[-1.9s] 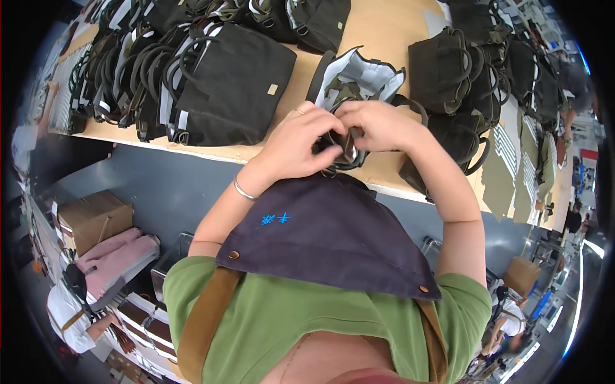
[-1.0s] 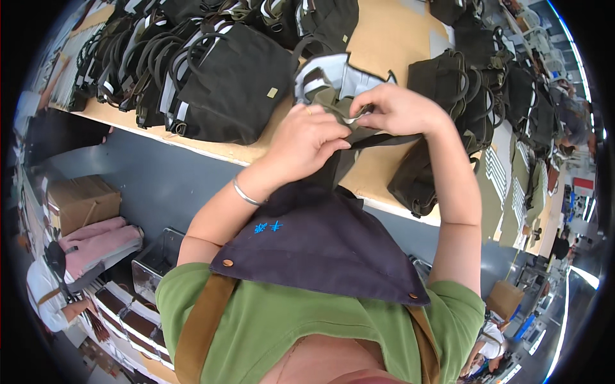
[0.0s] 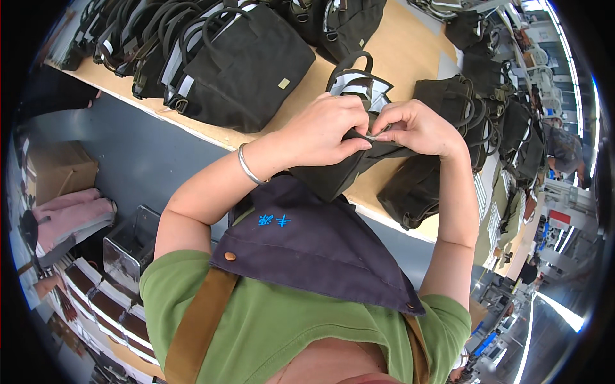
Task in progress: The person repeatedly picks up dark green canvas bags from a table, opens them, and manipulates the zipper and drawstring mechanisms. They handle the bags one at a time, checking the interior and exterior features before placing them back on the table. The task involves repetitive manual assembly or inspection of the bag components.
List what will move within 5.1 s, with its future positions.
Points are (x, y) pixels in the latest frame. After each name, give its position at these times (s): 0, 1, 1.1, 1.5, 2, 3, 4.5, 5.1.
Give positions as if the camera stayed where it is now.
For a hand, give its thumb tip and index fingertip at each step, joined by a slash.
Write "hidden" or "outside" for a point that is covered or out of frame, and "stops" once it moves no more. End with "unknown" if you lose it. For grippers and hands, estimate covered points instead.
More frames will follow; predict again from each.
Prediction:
dark green canvas bag: (348, 149) (343, 150) (344, 151) (345, 148) (348, 152) (354, 147) (358, 136) (356, 138)
left hand: (364, 146)/(355, 135) (359, 142)/(348, 132) (360, 142)/(349, 132) (361, 141)/(349, 131) (364, 145)/(354, 136) (368, 146)/(365, 138) (375, 127)/(366, 125) (373, 131)/(367, 121)
right hand: (380, 140)/(373, 134) (385, 137)/(373, 134) (384, 137)/(372, 133) (384, 145)/(377, 137) (380, 151)/(376, 141) (396, 133)/(383, 131) (391, 125)/(387, 117) (387, 126)/(385, 121)

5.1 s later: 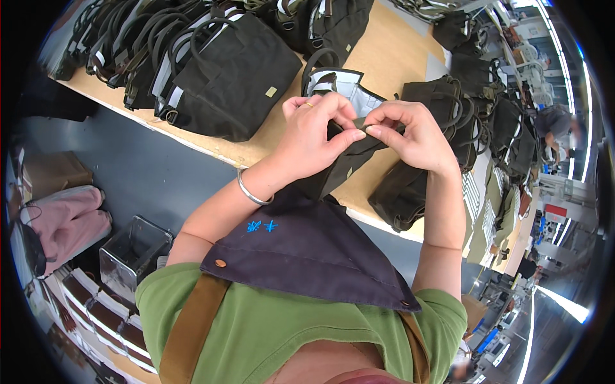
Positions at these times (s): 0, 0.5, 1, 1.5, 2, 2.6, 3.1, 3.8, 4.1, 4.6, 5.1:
dark green canvas bag: (343, 144) (340, 143) (326, 140) (352, 130) (350, 126) (356, 157) (353, 154) (352, 156) (353, 156) (354, 155) (357, 149)
left hand: (360, 136)/(353, 126) (361, 142)/(354, 137) (288, 114)/(312, 105) (340, 144)/(345, 131) (327, 149)/(334, 151) (348, 147)/(353, 140) (345, 146)/(350, 136) (351, 143)/(348, 127) (351, 146)/(349, 129) (350, 143)/(350, 127) (367, 135)/(358, 127)
right hand: (373, 131)/(371, 126) (371, 128)/(373, 124) (357, 142)/(360, 135) (390, 162)/(386, 156) (353, 150)/(352, 148) (371, 155)/(369, 148) (366, 146)/(364, 142) (369, 150)/(363, 145) (370, 150)/(367, 149) (362, 157)/(364, 154) (373, 146)/(369, 145)

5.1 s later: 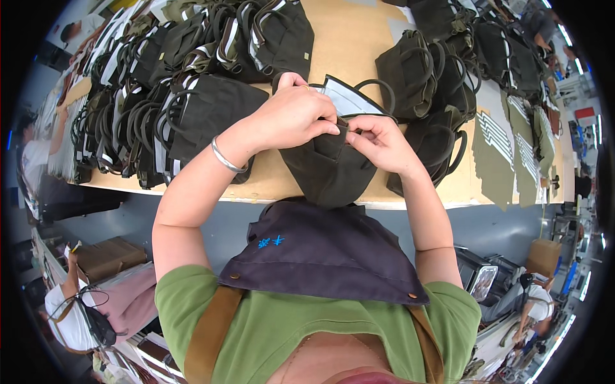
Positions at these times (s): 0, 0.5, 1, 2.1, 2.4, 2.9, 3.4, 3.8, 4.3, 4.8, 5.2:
dark green canvas bag: (332, 149) (328, 150) (329, 152) (337, 147) (338, 148) (322, 150) (328, 151) (327, 152) (326, 155) stops
left hand: (332, 133)/(320, 129) (334, 133)/(320, 130) (330, 136)/(315, 131) (322, 136)/(323, 133) (319, 138)/(322, 135) (301, 141)/(308, 132) (318, 146)/(312, 140) (321, 142)/(320, 133) (320, 139)/(316, 137) (323, 142)/(322, 139) (316, 133)/(311, 128)
right hand: (346, 138)/(344, 139) (347, 136)/(349, 141) (346, 139)/(355, 143) (332, 155)/(336, 148) (337, 158)/(339, 142) (363, 152)/(347, 141) (351, 142)/(347, 140) (350, 142)/(345, 135) (360, 143)/(353, 138) (351, 144)/(344, 140) (354, 141)/(349, 141)

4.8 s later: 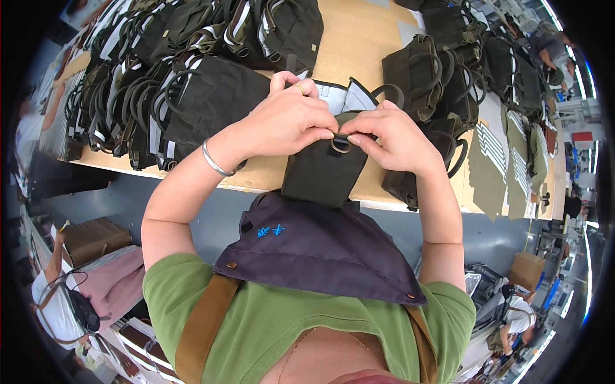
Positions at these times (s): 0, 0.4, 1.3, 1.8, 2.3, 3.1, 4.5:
dark green canvas bag: (327, 152) (329, 153) (328, 133) (332, 113) (336, 118) (337, 121) (323, 144)
left hand: (328, 136)/(327, 133) (322, 125)/(318, 120) (332, 172)/(343, 150) (279, 105)/(284, 107) (286, 125)/(285, 120) (333, 135)/(336, 134) (330, 134)/(329, 127)
right hand: (357, 141)/(349, 136) (360, 138)/(355, 137) (348, 136)/(351, 114) (397, 112)/(383, 108) (324, 132)/(321, 132) (368, 120)/(370, 116) (345, 113)/(338, 120)

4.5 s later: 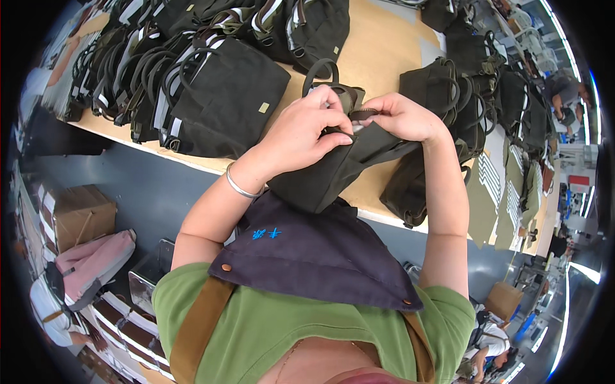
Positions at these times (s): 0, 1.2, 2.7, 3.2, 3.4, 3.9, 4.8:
dark green canvas bag: (336, 149) (326, 156) (320, 159) (315, 150) (315, 146) (322, 145) (322, 150)
left hand: (345, 141)/(346, 133) (348, 145)/(340, 137) (343, 148)/(336, 139) (345, 124)/(344, 114) (350, 111)/(347, 113) (355, 113)/(355, 111) (347, 129)/(347, 127)
right hand: (363, 122)/(354, 127) (378, 136)/(362, 135) (362, 147)/(356, 143) (361, 133)/(363, 111) (364, 127)/(371, 109) (368, 124)/(375, 121) (375, 129)/(381, 121)

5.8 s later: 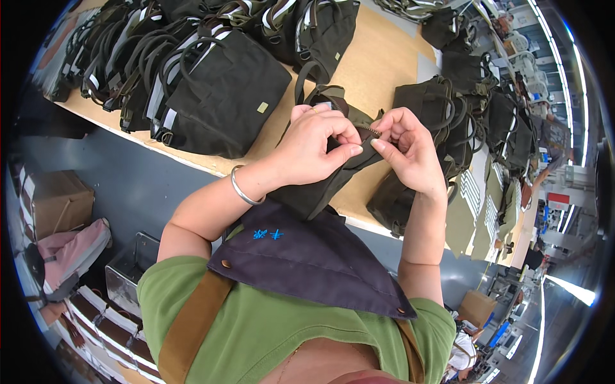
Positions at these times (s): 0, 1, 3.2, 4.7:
dark green canvas bag: (325, 158) (341, 123) (346, 158) (351, 158)
left hand: (354, 152)/(349, 149) (332, 172)/(340, 159) (339, 145)/(340, 127) (338, 149)/(339, 132)
right hand: (373, 144)/(381, 130) (392, 158)/(388, 156) (363, 150)/(357, 145) (353, 163)/(355, 158)

